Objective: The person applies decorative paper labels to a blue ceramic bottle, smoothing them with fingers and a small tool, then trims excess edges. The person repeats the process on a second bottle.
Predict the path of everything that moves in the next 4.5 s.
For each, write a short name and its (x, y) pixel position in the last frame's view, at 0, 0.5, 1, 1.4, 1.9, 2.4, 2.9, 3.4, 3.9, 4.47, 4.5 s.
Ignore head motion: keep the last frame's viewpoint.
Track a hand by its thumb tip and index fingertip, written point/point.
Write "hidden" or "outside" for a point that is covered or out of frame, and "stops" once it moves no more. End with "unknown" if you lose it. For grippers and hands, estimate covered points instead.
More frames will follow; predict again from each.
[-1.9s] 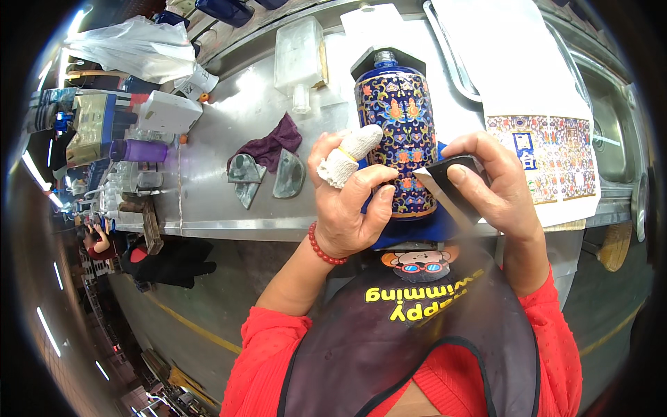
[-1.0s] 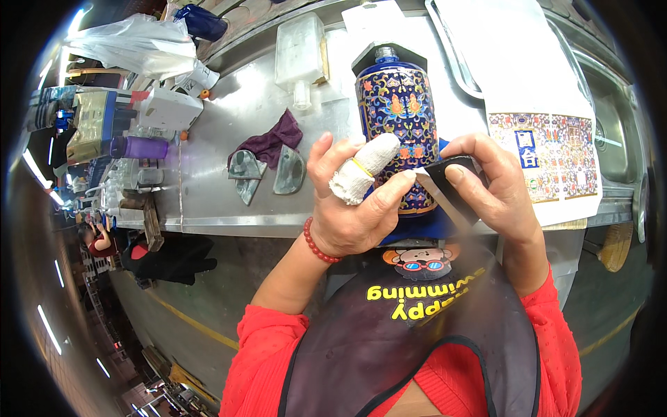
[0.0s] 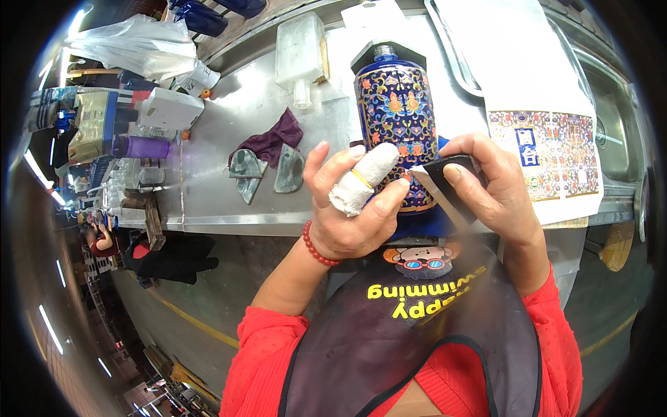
black scraper with thin blade: (447, 175) (463, 176) (462, 174) (464, 173) (463, 174) (462, 173) (460, 170) (460, 170) (452, 175) (444, 178) (443, 178)
left hand: (387, 194)/(399, 184) (388, 191)/(405, 175) (398, 201)/(403, 175) (391, 196)/(392, 172) (395, 205)/(406, 181) (394, 200)/(402, 180) (388, 190)/(407, 178) (392, 201)/(393, 190) (404, 214)/(384, 199) (409, 213)/(389, 194) (409, 213)/(389, 192)
right hand: (450, 168)/(446, 150) (461, 181)/(460, 154) (460, 178)/(458, 155) (460, 176)/(458, 152) (458, 176)/(456, 151) (459, 174)/(456, 149) (457, 172)/(454, 147) (458, 172)/(456, 145) (453, 178)/(446, 149) (443, 183)/(434, 156) (443, 184)/(433, 156)

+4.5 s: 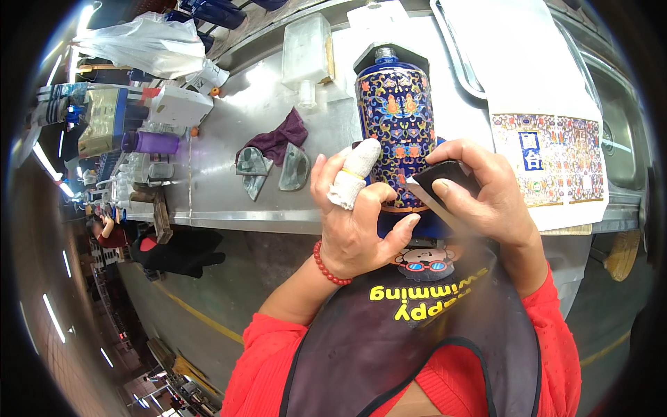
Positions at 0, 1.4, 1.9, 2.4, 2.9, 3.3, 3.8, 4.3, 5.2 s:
black scraper with thin blade: (442, 180) (454, 172) (451, 171) (447, 171) (452, 171) (452, 172) (452, 172) (453, 172) (448, 177)
left hand: (408, 214)/(388, 192) (389, 191)/(402, 180) (389, 191)/(402, 185) (383, 194)/(399, 186) (389, 191)/(402, 183) (390, 190)/(402, 181) (388, 191)/(402, 181) (378, 187)/(381, 170) (392, 203)/(396, 178)
right hand: (441, 186)/(432, 159) (455, 175)/(449, 149) (452, 174)/(448, 148) (449, 175)/(441, 147) (451, 175)/(447, 146) (452, 176)/(447, 148) (452, 176)/(448, 148) (453, 176)/(448, 148) (448, 180)/(443, 152)

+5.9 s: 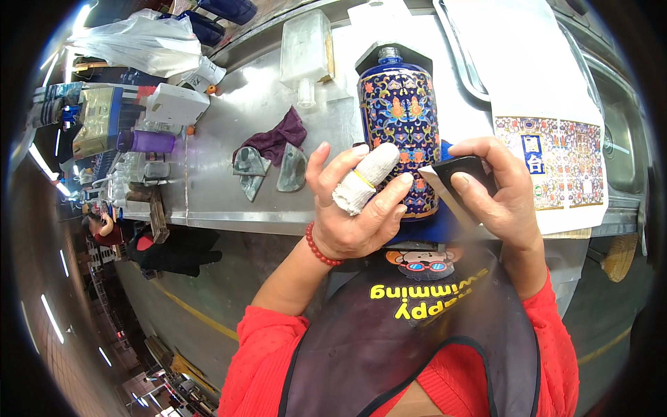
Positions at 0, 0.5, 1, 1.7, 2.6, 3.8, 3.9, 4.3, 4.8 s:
floral patterned decal: (400, 141) (400, 141) (400, 141) (400, 141) (400, 141) (402, 141) (403, 142) (404, 130) (394, 125)
left hand: (396, 203)/(406, 177) (395, 202)/(403, 173) (397, 215)/(403, 185) (405, 220)/(404, 181) (400, 228)/(408, 200) (408, 205)/(370, 161) (403, 202)/(375, 172) (390, 190)/(373, 184) (347, 149)/(353, 152)
right hand: (455, 179)/(453, 152) (467, 177)/(462, 153) (447, 205)/(429, 174) (437, 211)/(426, 170) (437, 209)/(429, 165) (435, 206)/(428, 164) (437, 206)/(430, 164) (433, 208)/(430, 162) (429, 207)/(437, 161)

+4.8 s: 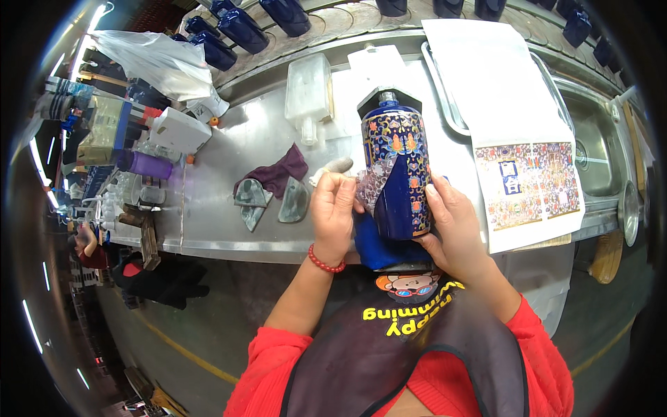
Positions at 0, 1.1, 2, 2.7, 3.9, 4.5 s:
floral patterned decal: (386, 162) (356, 154) (347, 192) (506, 303) (559, 244) (559, 244)
white waste backing paper: hidden hidden hidden (561, 324) (552, 299) (554, 290)
left hand: (348, 181)/(353, 185) (336, 161)/(337, 165) (304, 218)/(298, 206) (489, 288)/(520, 286) (477, 275)/(484, 263) (451, 283)/(461, 269)
right hand: (420, 231)/(427, 188) (423, 230)/(432, 191) (428, 243)/(453, 179) (498, 303)/(502, 281) (536, 300)/(535, 300) (503, 236)/(503, 230)

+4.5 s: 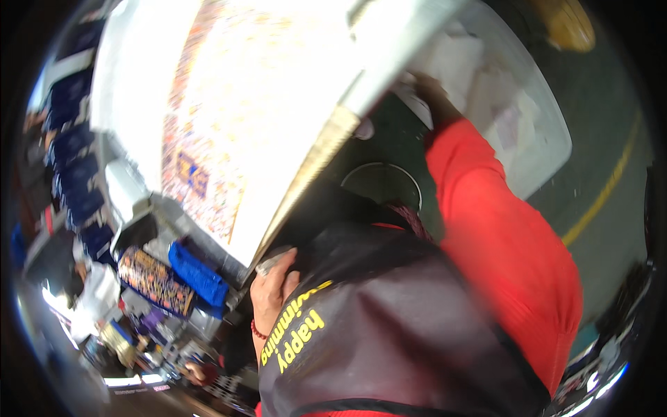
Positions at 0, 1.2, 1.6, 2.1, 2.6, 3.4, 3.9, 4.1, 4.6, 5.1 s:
black scraper with thin blade: hidden hidden hidden hidden (499, 100) (478, 97) (498, 106) (527, 109) hidden hidden
floral decal with blue Chinese character panel: (198, 186) (198, 186) (198, 186) (198, 186) (198, 186) (198, 186) (198, 186) (198, 186) (208, 174) (202, 171)
left hand: (295, 272)/(293, 252) (304, 259)/(308, 238) (294, 268)/(294, 250) (308, 263)/(307, 245) (304, 265)/(302, 246) (303, 265)/(305, 248) (307, 264)/(306, 247) (300, 273)/(300, 259) (171, 169)/(176, 165) (168, 176)/(170, 182)
right hand: (413, 81)/(409, 73) (473, 91)/(470, 70) (429, 53)/(428, 46) (446, 99)/(446, 98) (502, 87)/(494, 88) (469, 74)/(468, 67) (492, 100)/(495, 96) (534, 89)/(521, 76) (215, 147)/(184, 152) (191, 125)/(165, 129)

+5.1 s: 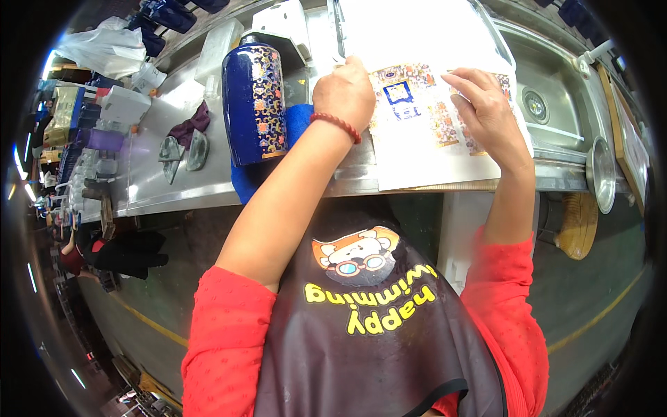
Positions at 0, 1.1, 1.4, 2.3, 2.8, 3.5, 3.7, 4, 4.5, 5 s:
blue ceramic bottle: (254, 103) (254, 103) (280, 102) (279, 93) (253, 103) (227, 104) (227, 104) (227, 104) (227, 104) (234, 104)
floral decal with blue Chinese character panel: (404, 108) (432, 32) (455, 24) (431, 5) (238, 13) (159, 187) (221, 138) (248, 124) (269, 116) (252, 113)
left hand: (363, 73)/(352, 76) (277, 185)/(231, 118) (289, 173)/(257, 117) (317, 159)/(255, 88) (287, 179)/(226, 102) (148, 173)/(158, 137) (199, 121)/(202, 111) (214, 91)/(214, 92) (231, 70)/(234, 73) (241, 117)/(229, 66)
right hand: (458, 98)/(447, 76) (445, 14)/(452, 15) outside outside outside (163, 102)/(182, 76) (246, 77)/(269, 65) (277, 61)/(295, 56) (294, 53)/(310, 48) (266, 103)/(276, 54)

